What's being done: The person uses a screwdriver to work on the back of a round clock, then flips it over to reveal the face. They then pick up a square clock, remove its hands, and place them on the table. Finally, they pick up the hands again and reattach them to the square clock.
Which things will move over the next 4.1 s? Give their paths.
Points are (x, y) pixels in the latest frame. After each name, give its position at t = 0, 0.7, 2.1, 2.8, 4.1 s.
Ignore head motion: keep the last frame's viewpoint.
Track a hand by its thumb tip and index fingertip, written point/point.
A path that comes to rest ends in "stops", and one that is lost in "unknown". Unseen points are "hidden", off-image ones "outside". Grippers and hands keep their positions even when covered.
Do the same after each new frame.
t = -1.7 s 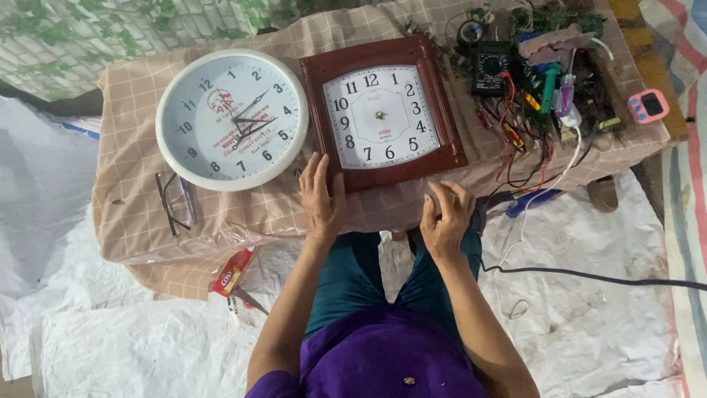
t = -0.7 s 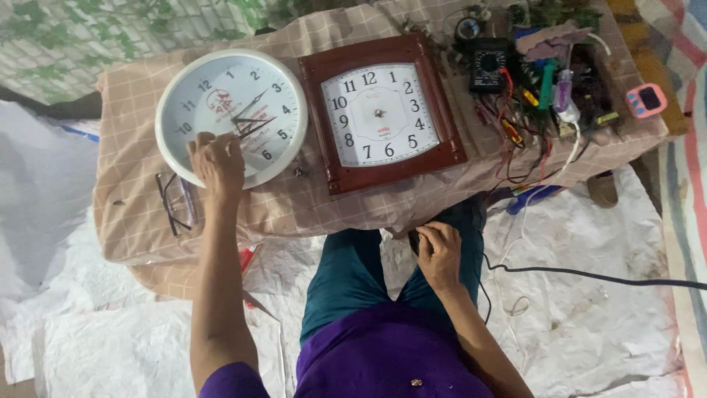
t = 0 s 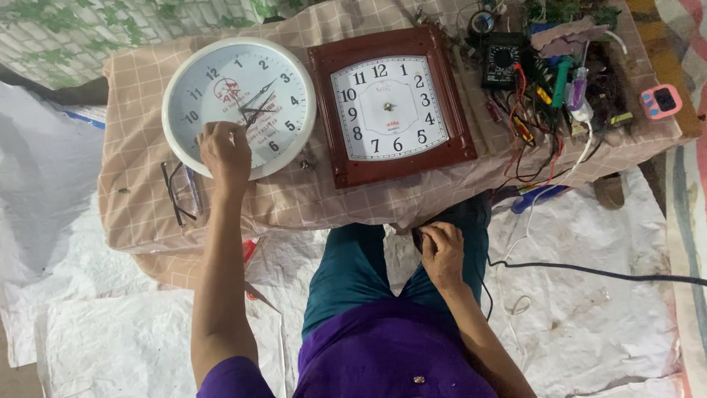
long black minute hand: (260, 111) (393, 130) (361, 143) (363, 167) (361, 169)
left hand: (237, 129)/(242, 131) (375, 155)/(375, 157) (351, 168)/(353, 173) (349, 187)/(354, 195) (349, 188)/(353, 198)
right hand: (425, 233)/(419, 233) (391, 146)/(394, 144) (410, 111)/(409, 104) (401, 104)/(401, 100) (386, 116)/(386, 118)

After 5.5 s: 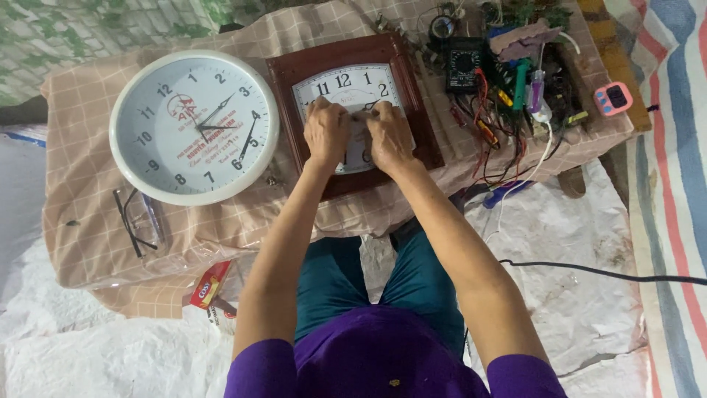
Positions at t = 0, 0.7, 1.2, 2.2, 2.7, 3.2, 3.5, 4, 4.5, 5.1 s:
short ornate black hour hand: (369, 106) (356, 109) (354, 109) (354, 114) (355, 113) hidden hidden hidden hidden hidden
left hand: (345, 114)/(343, 115) (340, 114)/(336, 114) (334, 116)/(338, 116) (336, 108)/(332, 105) (344, 118)/(336, 109) (340, 113)/(334, 116) (336, 119)/(335, 116) (341, 122)/(334, 114) stops
right hand: (371, 130)/(364, 124) (369, 113)/(360, 108) (370, 108)/(358, 110) (367, 102)/(363, 111) (374, 106)/(360, 92) (363, 108)/(341, 98) (359, 112)/(352, 110) (361, 108)/(350, 99) (347, 110)/(355, 107) (369, 104)/(355, 101)

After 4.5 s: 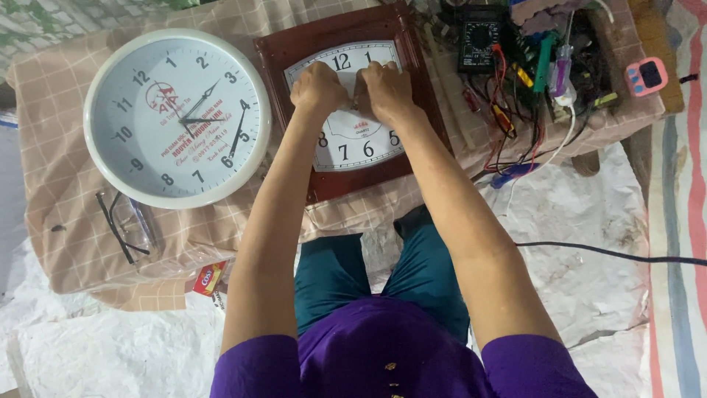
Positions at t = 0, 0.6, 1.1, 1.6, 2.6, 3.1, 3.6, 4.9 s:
left hand: (344, 105)/(337, 93) (345, 101)/(338, 93) (350, 103)/(336, 89) (350, 106)/(334, 90) (350, 105)/(329, 84) (350, 103)/(330, 84) (338, 93)/(333, 92) (366, 123)/(346, 126)
right hand: (354, 94)/(364, 91) (379, 88)/(364, 84) (358, 119)/(364, 98) (357, 99)/(366, 100) (369, 106)/(366, 113) (366, 92)/(366, 117) (378, 113)/(369, 102) (365, 99)/(360, 97)

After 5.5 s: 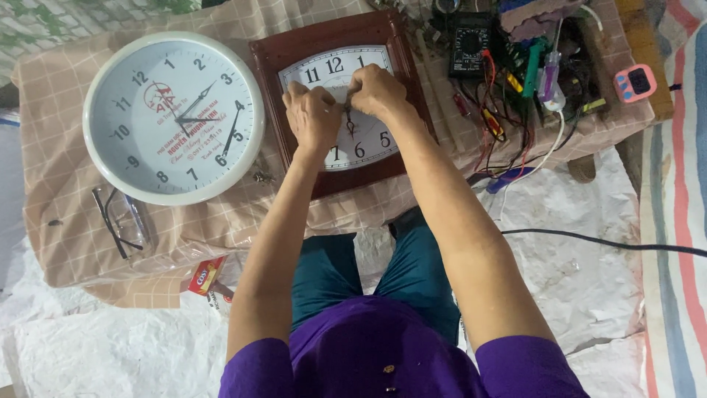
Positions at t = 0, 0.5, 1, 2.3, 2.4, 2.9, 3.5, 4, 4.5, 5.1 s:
short ornate black hour hand: (349, 121) (349, 121) (350, 121) (352, 125) (351, 124) (352, 124) (350, 124) (351, 125) (337, 121) (328, 114)
left hand: (333, 105)/(329, 104) (329, 105)/(327, 104) (329, 105)/(329, 104) (340, 107)/(332, 94) (339, 105)/(333, 95) (347, 102)/(329, 84) (345, 105)/(327, 80) (344, 107)/(325, 79) (343, 105)/(326, 77) (342, 104)/(330, 76)
right hand: (363, 100)/(356, 99) (362, 99)/(356, 97) (361, 100)/(354, 98) (356, 111)/(356, 100) (357, 107)/(354, 103) (365, 104)/(357, 108) (355, 112)/(356, 110) (358, 116)/(355, 120) (356, 119)/(344, 120) (358, 124)/(337, 113)

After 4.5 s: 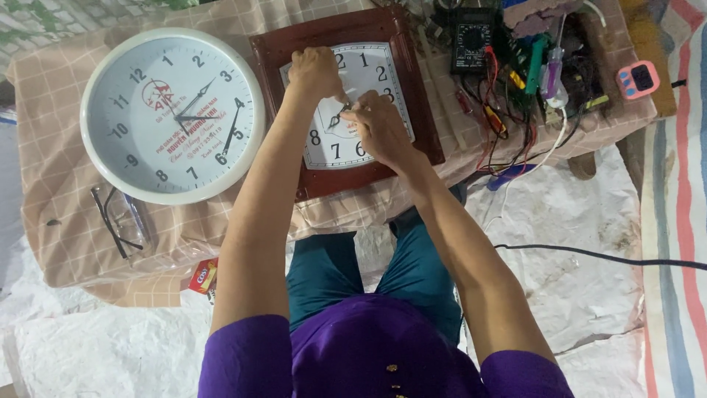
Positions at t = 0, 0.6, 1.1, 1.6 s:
short ornate black hour hand: (337, 118) (328, 111) stops

